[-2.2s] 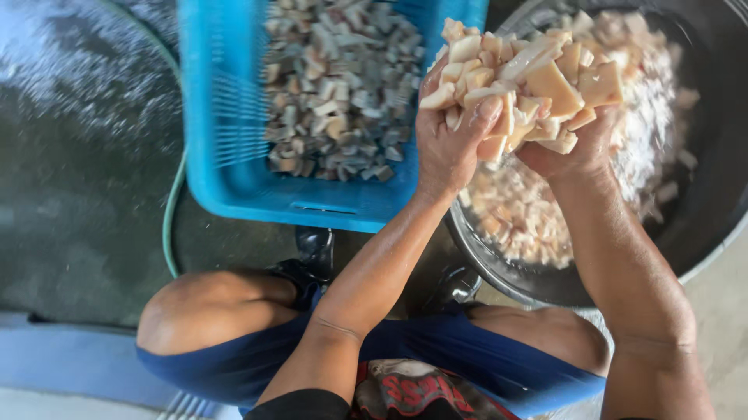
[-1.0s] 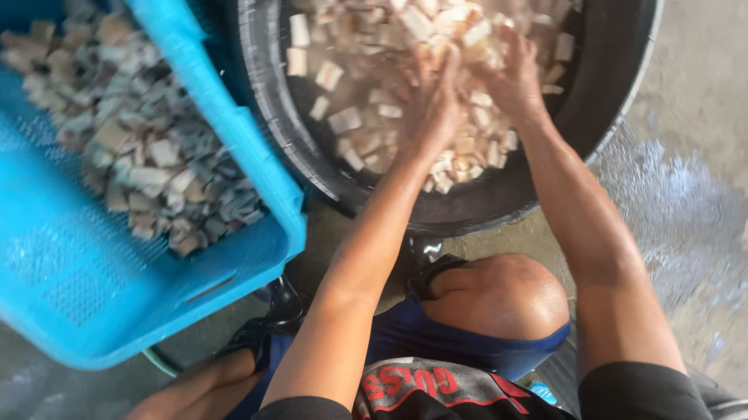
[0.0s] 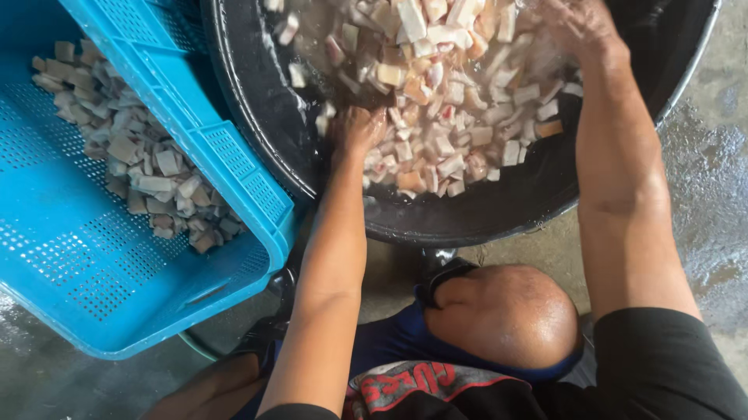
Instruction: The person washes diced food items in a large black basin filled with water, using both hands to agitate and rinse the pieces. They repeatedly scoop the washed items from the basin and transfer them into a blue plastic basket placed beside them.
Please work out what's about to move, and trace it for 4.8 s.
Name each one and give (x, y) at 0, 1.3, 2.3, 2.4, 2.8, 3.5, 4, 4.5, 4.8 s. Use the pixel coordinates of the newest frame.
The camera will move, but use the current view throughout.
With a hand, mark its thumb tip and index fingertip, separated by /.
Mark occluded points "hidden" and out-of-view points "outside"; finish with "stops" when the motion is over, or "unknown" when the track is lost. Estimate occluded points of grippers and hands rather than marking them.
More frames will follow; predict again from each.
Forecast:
handful of pale diced food: hidden (483, 87) (157, 115) (111, 148) (101, 197) hidden hidden hidden hidden
mass of pale diced food: (438, 82) (344, 89) (344, 89) (344, 89) (344, 89) (344, 89) (421, 42) (386, 57) (406, 63)
left hand: (382, 108)/(363, 101) (430, 76)/(429, 63) (33, 125)/(56, 109) outside/(1, 159) (56, 219)/(45, 222) (433, 70)/(365, 14) (395, 66)/(373, 15) (357, 83)/(359, 78) (391, 81)/(320, 44)

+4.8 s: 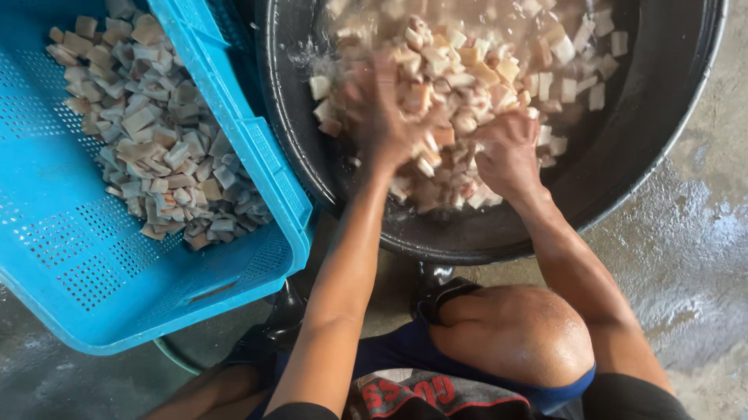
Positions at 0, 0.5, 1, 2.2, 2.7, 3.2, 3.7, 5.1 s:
handful of pale diced food: hidden hidden hidden hidden (470, 156) (487, 117) (468, 103) (237, 167)
mass of pale diced food: (456, 93) (466, 103) (465, 121) (451, 117) hidden hidden hidden hidden
left hand: (426, 108)/(366, 65) (415, 110)/(396, 80) (451, 102)/(429, 72) (417, 129)/(395, 103) (429, 118)/(429, 111) (451, 109)/(451, 101) (419, 88)/(427, 79) (241, 162)/(241, 153)
right hand: (480, 151)/(475, 145) (521, 56)/(534, 28) (499, 118)/(490, 113) (559, 88)/(571, 57) (506, 118)/(482, 120) (522, 86)/(492, 80) (505, 66)/(467, 62) (198, 164)/(180, 155)

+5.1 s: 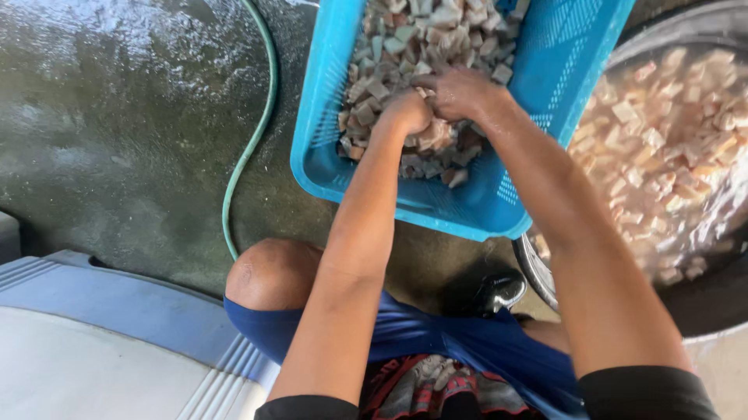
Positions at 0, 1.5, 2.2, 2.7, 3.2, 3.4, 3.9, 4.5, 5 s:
handful of pale diced food: hidden hidden hidden (592, 229) (658, 226) (691, 211) (714, 144) (434, 85) hidden
mass of pale diced food: hidden (612, 206) (578, 208) hidden hidden hidden (637, 241) stops
left hand: (433, 120)/(431, 113) (651, 224)/(630, 227) (593, 189)/(577, 183) (603, 197)/(596, 187) (671, 209)/(666, 192) (701, 191)/(695, 172) (719, 120)/(703, 93) (422, 70)/(398, 49) (652, 153)/(664, 110)
right hand: (427, 101)/(415, 84) (637, 238)/(633, 220) (641, 234)/(620, 229) (631, 231)/(605, 211) (693, 225)/(653, 198) (727, 207)/(683, 180) outside/(713, 106) (458, 55)/(440, 41) (674, 127)/(668, 119)

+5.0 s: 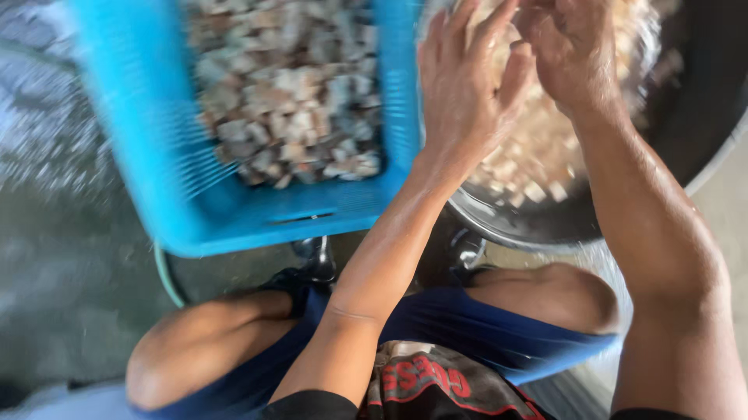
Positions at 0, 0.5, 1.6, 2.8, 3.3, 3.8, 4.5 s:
handful of pale diced food: hidden hidden hidden (523, 146) (555, 117) (549, 107) (541, 43)
mass of pale diced food: (538, 134) (533, 96) (521, 121) hidden hidden hidden hidden
left hand: (514, 63)/(501, 13) (507, 133)/(514, 93) (495, 59)/(484, 41) (506, 102)/(512, 100) (525, 91)/(529, 78) (516, 88)/(516, 68) (490, 18)/outside
right hand: (525, 24)/(519, 16) (568, 70)/(603, 50) (598, 88)/(589, 85) (569, 123)/(538, 114) (594, 90)/(565, 81) (589, 77)/(555, 68) outside

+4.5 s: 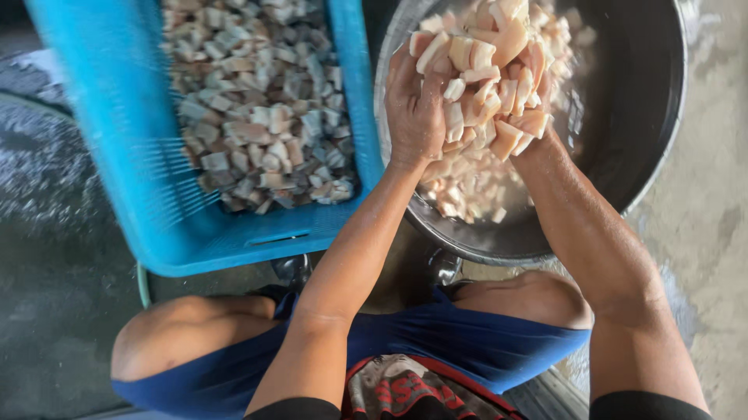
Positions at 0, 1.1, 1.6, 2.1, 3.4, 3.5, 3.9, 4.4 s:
handful of pale diced food: (487, 82) (260, 126) (260, 126) hidden hidden hidden hidden hidden
mass of pale diced food: hidden (488, 138) (488, 138) (493, 130) (490, 142) (493, 141) (494, 133) (505, 138)
left hand: (440, 63)/(440, 43) (378, 105)/(357, 67) (500, 153)/(483, 95) (489, 126)/(466, 91) (467, 135)/(459, 93) (466, 134)/(458, 103) (458, 153)/(451, 126) (436, 102)/(430, 63)
right hand: (532, 43)/(491, 27) (396, 56)/(391, 42) (540, 105)/(576, 77) unknown

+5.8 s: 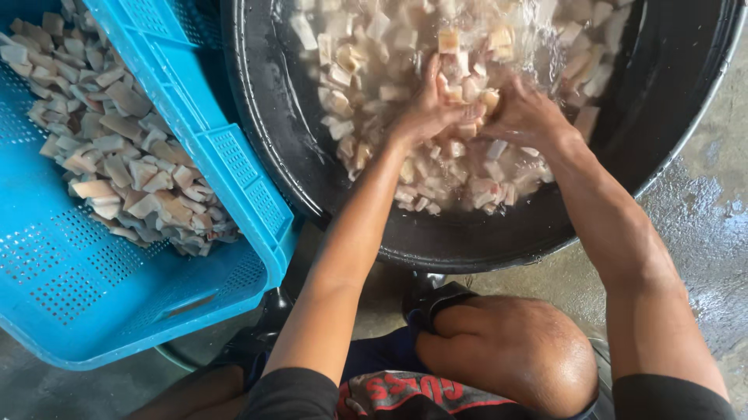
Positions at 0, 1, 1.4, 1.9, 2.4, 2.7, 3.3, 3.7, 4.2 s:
mass of pale diced food: (462, 99) (460, 102) (455, 102) (452, 100) (461, 103) (464, 96) (454, 93) (450, 90) (458, 97)
left hand: (475, 104)/(439, 45) (453, 124)/(446, 83) (454, 161)/(438, 83) (448, 127)/(426, 125) (456, 127)/(429, 70) (440, 164)/(431, 100) (435, 126)/(423, 102) (458, 129)/(429, 90) (458, 125)/(446, 79)
right hand: (472, 145)/(505, 90) (459, 137)/(485, 75) (465, 112)/(491, 88) (473, 92)/(475, 78) (458, 159)/(491, 75) (469, 129)/(476, 105) (469, 119)/(498, 88) (507, 71)/(523, 45) (494, 107)/(528, 58)

